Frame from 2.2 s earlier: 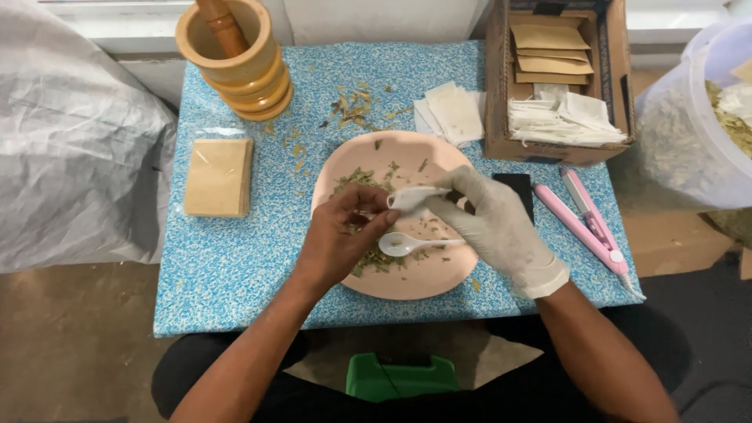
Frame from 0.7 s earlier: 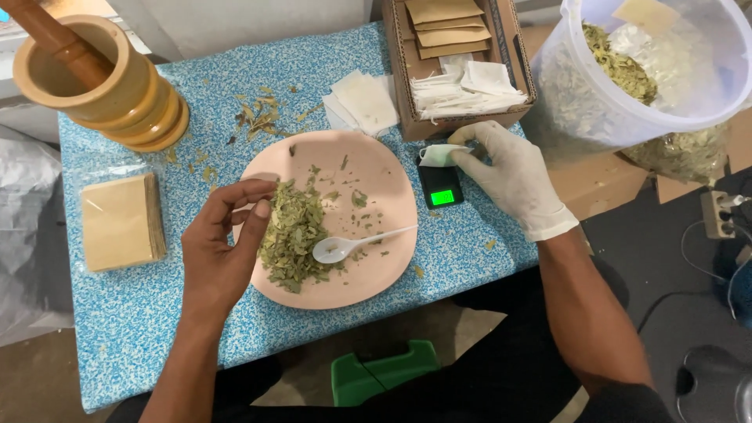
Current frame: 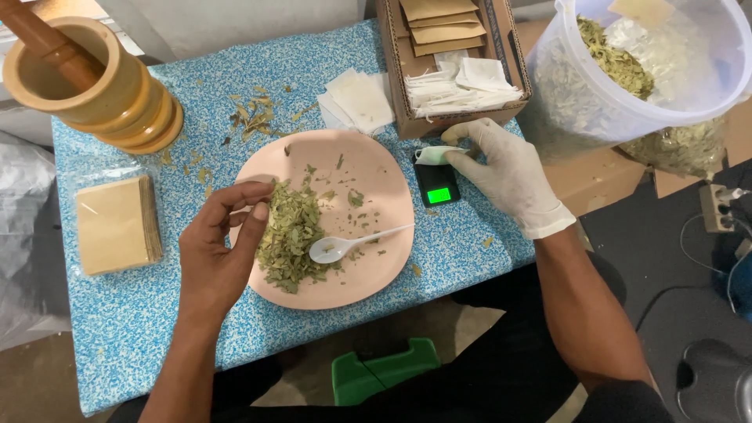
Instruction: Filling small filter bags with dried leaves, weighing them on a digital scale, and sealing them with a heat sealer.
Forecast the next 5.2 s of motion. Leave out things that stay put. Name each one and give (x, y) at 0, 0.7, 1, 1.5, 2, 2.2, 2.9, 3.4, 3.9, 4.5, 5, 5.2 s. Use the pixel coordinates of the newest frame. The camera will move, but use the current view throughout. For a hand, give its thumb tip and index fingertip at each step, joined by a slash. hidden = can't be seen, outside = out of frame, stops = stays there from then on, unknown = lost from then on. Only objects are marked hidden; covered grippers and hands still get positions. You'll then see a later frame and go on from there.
white filter bag: (436, 155) (340, 213) (283, 196) (204, 190) (219, 196) (246, 199) (310, 221) (306, 228) (291, 209) (323, 192) (336, 211) (348, 195)
white plastic spoon: (348, 244) (348, 244) (348, 244) (347, 241) (358, 258) (345, 240) (366, 179) (336, 177) (373, 158) (363, 233) stops
left hand: (259, 207)/(262, 185) (328, 245)/(336, 214) (277, 212)/(282, 200) (207, 187)/(204, 176) (213, 195)/(242, 201) (233, 208)/(255, 222) (300, 235)/(294, 255) (295, 238)/(303, 237) (286, 228)/(293, 215) (304, 214)/(285, 168) (322, 223)/(310, 177) (333, 207)/(331, 183)
right hand: (449, 156)/(448, 138) (357, 198)/(357, 186) (320, 204)/(307, 177) (367, 235)/(366, 227) (379, 245)/(379, 244) (362, 233)/(362, 228) (403, 174)/(388, 157) (387, 157)/(353, 153) (408, 168)/(395, 152) (350, 230)/(362, 167) (358, 197)/(341, 183) (363, 179)/(349, 170)

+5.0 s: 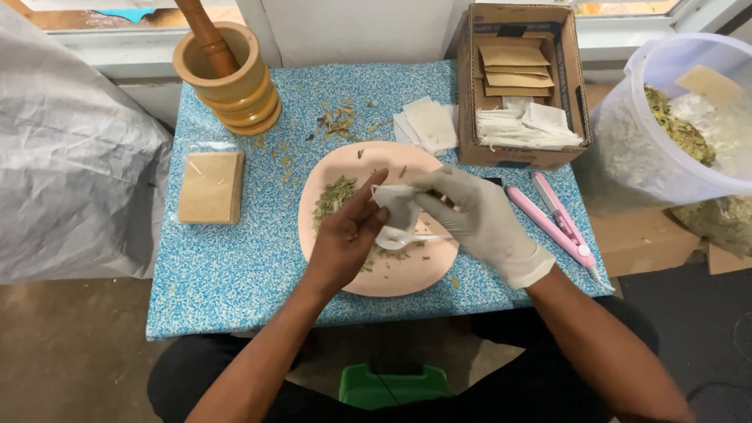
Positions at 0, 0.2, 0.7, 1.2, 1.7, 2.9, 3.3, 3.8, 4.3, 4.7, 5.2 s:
white filter bag: (397, 206) (410, 195) (470, 177) (495, 180) (495, 181) (493, 181) (493, 184) (493, 184) (484, 178) (493, 181) (493, 201)
left hand: (383, 213)/(382, 173) (394, 203)/(396, 183) (347, 176)/(332, 139) (292, 181)/(289, 165) (237, 193)/(238, 179) (260, 290)/(258, 272) (259, 290)/(258, 272) (258, 290)/(259, 272) (260, 292)/(261, 269) (260, 290)/(260, 272) (185, 288)/(182, 283)
right hand: (419, 198)/(407, 183) (428, 181)/(416, 173) (479, 172)/(492, 160) (511, 182)/(506, 170) (507, 180)/(506, 166) (509, 174)/(505, 169) (555, 178)/(549, 176) (547, 187)/(544, 180) (500, 194)/(503, 175) (515, 176)/(520, 182) (526, 213)/(516, 197)

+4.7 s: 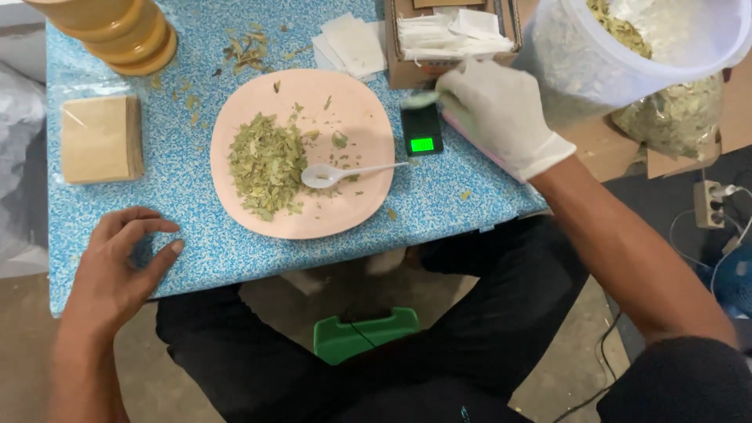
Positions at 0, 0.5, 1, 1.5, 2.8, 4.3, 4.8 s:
white filter bag: (421, 100) (425, 124) (425, 124) (425, 124) (422, 118) (416, 118) (333, 151)
left hand: (177, 249)/(177, 229) (80, 255)/(76, 249) (62, 276)/(34, 260) (64, 283)/(52, 270) (18, 288)/outside unknown
right hand: (442, 91)/(449, 98) (458, 132)/(447, 116) (465, 142)/(468, 128) (459, 144)/(456, 121) (444, 116)/(456, 120) (444, 101)/(445, 97) (364, 123)/(349, 112)

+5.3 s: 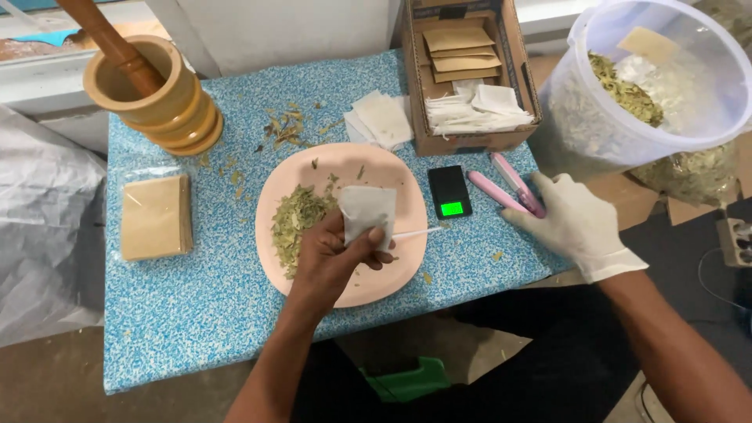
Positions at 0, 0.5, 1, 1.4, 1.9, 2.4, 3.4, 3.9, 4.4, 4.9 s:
white filter bag: (368, 215) (376, 217) (385, 227) (380, 230) (380, 236) (381, 235) (380, 243) stops
pink heat sealer: (513, 192) (518, 208) (452, 231) (448, 233) (450, 228) (455, 241) (449, 234) (466, 229) (462, 227) (450, 231)
left hand: (379, 234)/(382, 218) (388, 232)/(386, 193) (403, 244)/(398, 194) (399, 247)/(404, 223) (396, 250)/(399, 216) (394, 253)/(393, 217) (398, 257)/(398, 215) (394, 258)/(394, 219) (393, 260)/(391, 216) (389, 257)/(387, 215)
right hand: (501, 213)/(530, 184) (521, 237)/(508, 199) (458, 251)/(444, 215) (455, 256)/(444, 215) (459, 247)/(448, 214) (461, 263)/(444, 219) (456, 254)/(443, 217) (468, 242)/(439, 203) (470, 240)/(448, 212) (461, 241)/(440, 221)

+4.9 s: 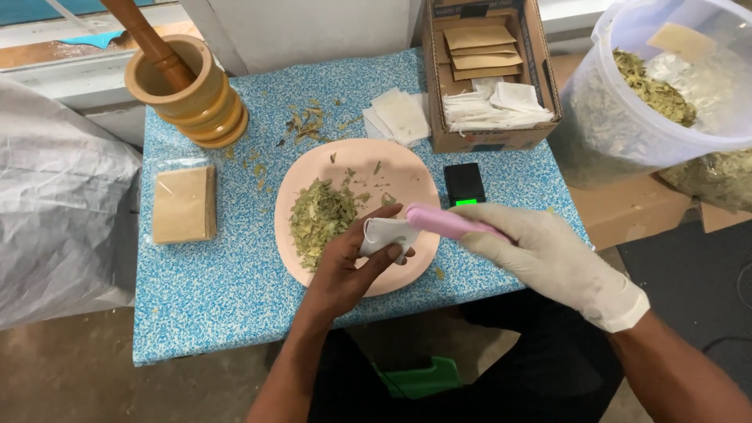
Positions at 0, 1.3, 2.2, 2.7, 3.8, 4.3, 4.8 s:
white filter bag: (388, 237) (387, 242) (405, 247) (400, 239) (390, 248) (402, 222) (400, 226)
pink heat sealer: (458, 226) (428, 238) (425, 250) (418, 247) (423, 228) (429, 229) (430, 223)
left hand: (398, 250)/(398, 209) (409, 257)/(405, 210) (400, 248)/(403, 244) (388, 226)/(395, 228) (373, 235)/(374, 211) (359, 205)/(352, 192) (394, 235)/(389, 214)
right hand: (469, 237)/(450, 217) (432, 253)/(426, 218) (423, 262)/(418, 231) (425, 260)/(425, 234) (428, 245)/(419, 209) (434, 242)/(424, 215) (440, 230)/(424, 220)

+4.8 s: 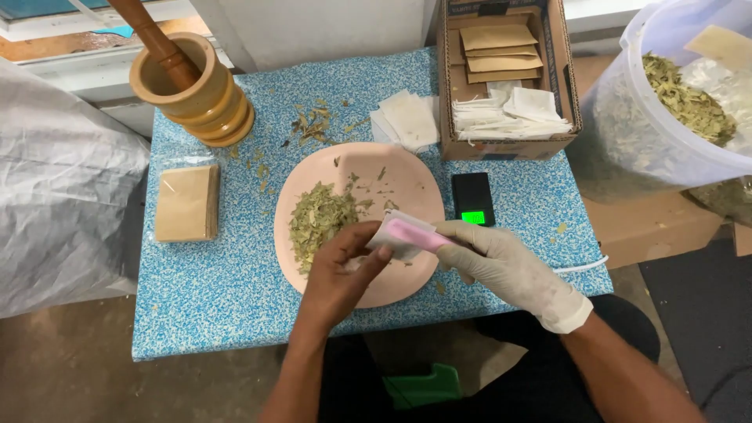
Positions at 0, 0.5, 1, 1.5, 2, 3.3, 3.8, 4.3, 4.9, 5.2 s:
white filter bag: (396, 239) (402, 255) (402, 256) (400, 247) (388, 248) (406, 250) stops
pink heat sealer: (428, 237) (425, 244) (428, 245) (421, 257) (424, 256) (438, 238) stops
left hand: (389, 249)/(386, 225) (400, 252)/(401, 253) (400, 258)/(406, 236) (389, 229)/(401, 217) (404, 208)/(412, 216) (409, 244)/(416, 237) (414, 250)/(418, 229) (416, 251)/(424, 236) (421, 251)/(424, 213) (422, 254)/(426, 215)
right hand: (437, 247)/(423, 233) (420, 258)/(415, 226) (416, 257)/(408, 223) (426, 273)/(418, 239) (426, 271)/(419, 239) (435, 255)/(430, 219) (437, 254)/(434, 218) (436, 255)/(432, 221) (442, 253)/(438, 218) (441, 252)/(436, 218)

